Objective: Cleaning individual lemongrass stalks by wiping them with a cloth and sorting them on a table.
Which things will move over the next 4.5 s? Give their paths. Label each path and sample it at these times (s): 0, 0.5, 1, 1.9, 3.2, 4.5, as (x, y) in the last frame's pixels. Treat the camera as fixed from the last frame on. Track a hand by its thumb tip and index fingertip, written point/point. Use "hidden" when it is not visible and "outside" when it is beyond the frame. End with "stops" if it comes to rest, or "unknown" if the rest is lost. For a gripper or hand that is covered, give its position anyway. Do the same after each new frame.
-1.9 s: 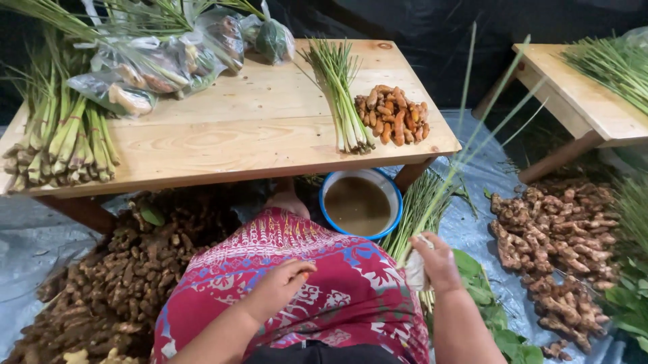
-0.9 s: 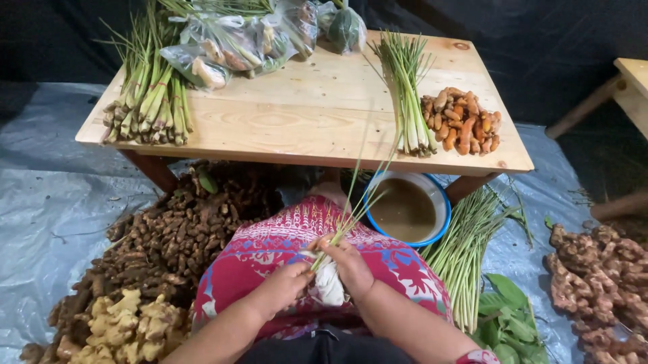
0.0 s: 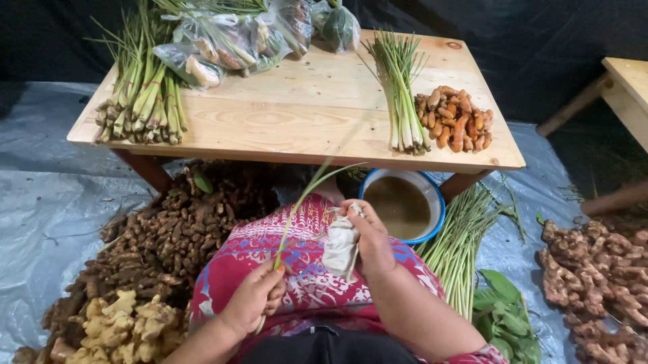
white wiping cloth: (341, 246) (303, 244) (330, 248) (340, 255) (374, 220) (323, 272)
slender lemongrass stalk with splayed leaves: (292, 214) (280, 195) (291, 197) (302, 184) (322, 270) (340, 211)
left hand: (282, 271)/(292, 274) (288, 249)/(294, 241) (285, 249)/(293, 249) (294, 245)/(302, 249) (251, 330)/(250, 337) (317, 279)/(325, 281)
right hand: (352, 214)/(345, 203) (352, 221)/(343, 221) (358, 232)/(350, 229) (369, 260)/(360, 238) (417, 197)/(401, 190) (338, 235)/(329, 231)

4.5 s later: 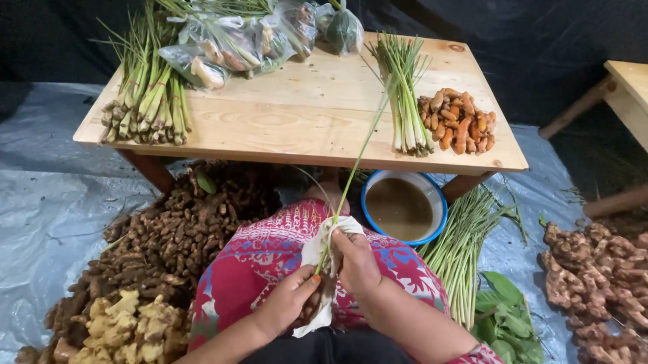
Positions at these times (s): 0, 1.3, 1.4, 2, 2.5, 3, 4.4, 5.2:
white wiping cloth: (322, 271) (313, 288) (313, 288) (320, 288) (317, 287) (309, 284) (318, 273) (351, 243)
slender lemongrass stalk with splayed leaves: (338, 210) (270, 201) (263, 198) (259, 186) (235, 164) (253, 168) (313, 201) (319, 273)
left hand: (316, 278)/(324, 280) (285, 219)/(291, 220) (276, 215)/(282, 215) (283, 199)/(287, 187) (264, 179)/(264, 170) (271, 185)/(279, 175) (309, 226)/(317, 230) (272, 319)/(271, 326)
right hand: (336, 234)/(327, 231) (324, 283)/(321, 289) (324, 284)/(320, 290) (337, 263)/(335, 277) (342, 253)/(335, 269) (320, 272)/(318, 280) (340, 244)/(330, 247) (395, 207)/(379, 204)

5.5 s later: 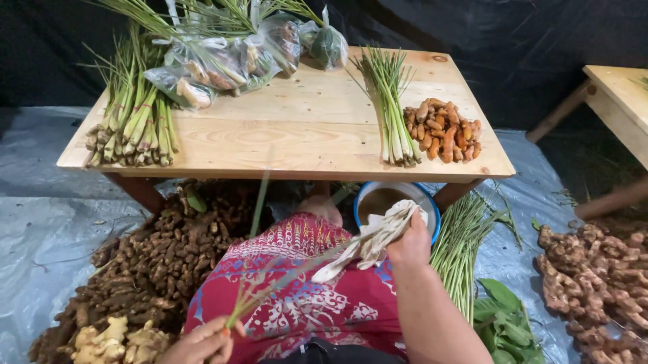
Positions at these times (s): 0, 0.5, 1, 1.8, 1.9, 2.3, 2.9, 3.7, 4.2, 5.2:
white wiping cloth: (375, 238) (308, 284) (307, 291) (326, 301) (328, 295) (328, 290) (302, 264) (268, 242) (223, 241) (259, 246)
slender lemongrass stalk with splayed leaves: (246, 306) (235, 209) (231, 202) (303, 219) (302, 222) (309, 211) (308, 209) (277, 239) (376, 246) (392, 87)
left hand: (226, 331)/(242, 332) (256, 237)/(262, 223) (248, 220)/(252, 214) (314, 299)/(316, 301) (312, 295)/(314, 300) (308, 284)/(315, 279) (288, 265)/(298, 252) (234, 220)/(239, 213) (179, 224)/(182, 214) (239, 232)/(242, 226)
right hand: (413, 209)/(398, 205) (301, 297)/(291, 300) (312, 286)/(310, 296) (326, 278)/(329, 282) (333, 277)/(335, 277) (333, 275)/(328, 269) (343, 254)/(336, 250) (369, 285)/(363, 283) (487, 278)/(471, 266) (425, 127)/(420, 122)

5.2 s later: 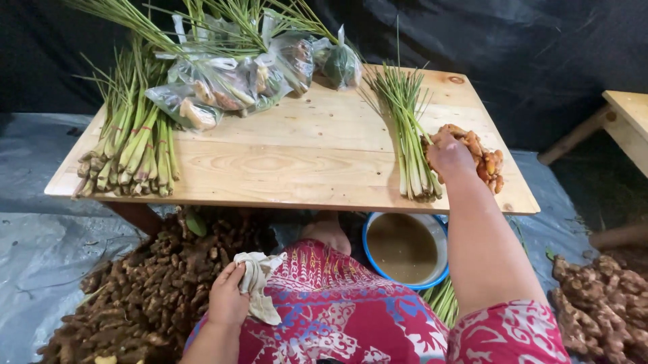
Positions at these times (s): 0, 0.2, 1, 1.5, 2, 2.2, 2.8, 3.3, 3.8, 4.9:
slender lemongrass stalk with splayed leaves: (407, 113) (419, 108) (416, 132) (413, 117) (445, 25) (412, 109) (410, 120) (409, 129) (414, 127) hidden
right hand: (442, 158)/(436, 152) (441, 148)/(447, 142) (436, 164)/(439, 169) (440, 149)/(441, 154) (478, 89)/(477, 83) (448, 145)/(447, 138) outside (438, 162)/(442, 149) (435, 156)/(451, 141) (394, 174)/(406, 157)

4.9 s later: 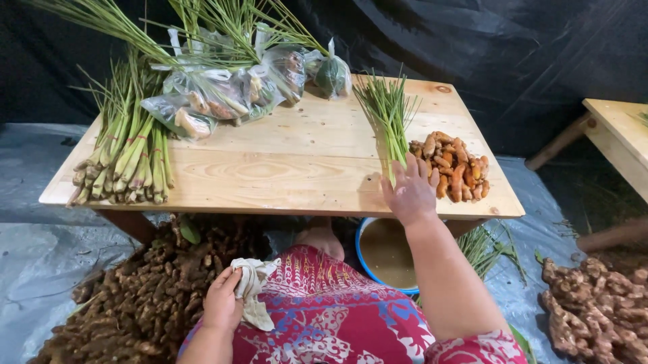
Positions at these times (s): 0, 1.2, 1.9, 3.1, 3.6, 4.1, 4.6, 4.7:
white wiping cloth: (254, 288) (292, 314) (292, 314) (304, 314) (305, 320) (324, 312) (373, 243) (384, 241)
long lemongrass stalk with thicker stem: hidden hidden hidden (254, 233) (292, 243) (339, 263) (313, 309) (287, 321)
left hand: (236, 272)/(242, 264) (313, 348)/(316, 338) (313, 352)/(315, 341) (296, 331)/(305, 321) (288, 319)/(300, 326) outside outside outside
right hand: (382, 180)/(394, 164) (463, 331)/(465, 334) (468, 349)/(467, 349) (314, 336)/(301, 317) (326, 309)/(321, 270) (346, 285)/(347, 265) (394, 226)/(392, 218) (402, 223)/(401, 215)

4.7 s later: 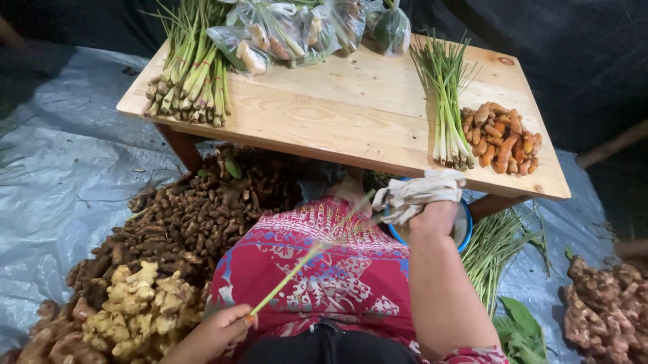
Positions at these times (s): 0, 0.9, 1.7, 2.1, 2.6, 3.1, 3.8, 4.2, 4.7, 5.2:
white wiping cloth: (418, 195) (355, 235) (329, 250) (326, 257) (333, 277) (341, 278) (335, 264) (344, 267) (342, 268) (337, 266)
long lemongrass stalk with thicker stem: (313, 253) (347, 247) (342, 195) (340, 169) (294, 174) (281, 151) (290, 155) (285, 166) (295, 173) (288, 164)
left hand: (251, 321)/(255, 328) (295, 305)/(294, 313) (314, 278)/(321, 284) (317, 276)/(329, 272) (322, 243)/(334, 235) (324, 222)/(329, 223) (328, 230)/(329, 232) (327, 232)/(326, 234) (330, 235)/(333, 238) (325, 234)/(328, 234)
right hand: (440, 180)/(440, 173) (370, 217)/(364, 222) (363, 220)/(351, 216) (338, 240)/(329, 246) (339, 235)/(330, 241) (342, 240)/(333, 245) (346, 246)/(339, 242) (349, 242)/(341, 238) (358, 244)/(348, 240) (338, 251)/(337, 244)

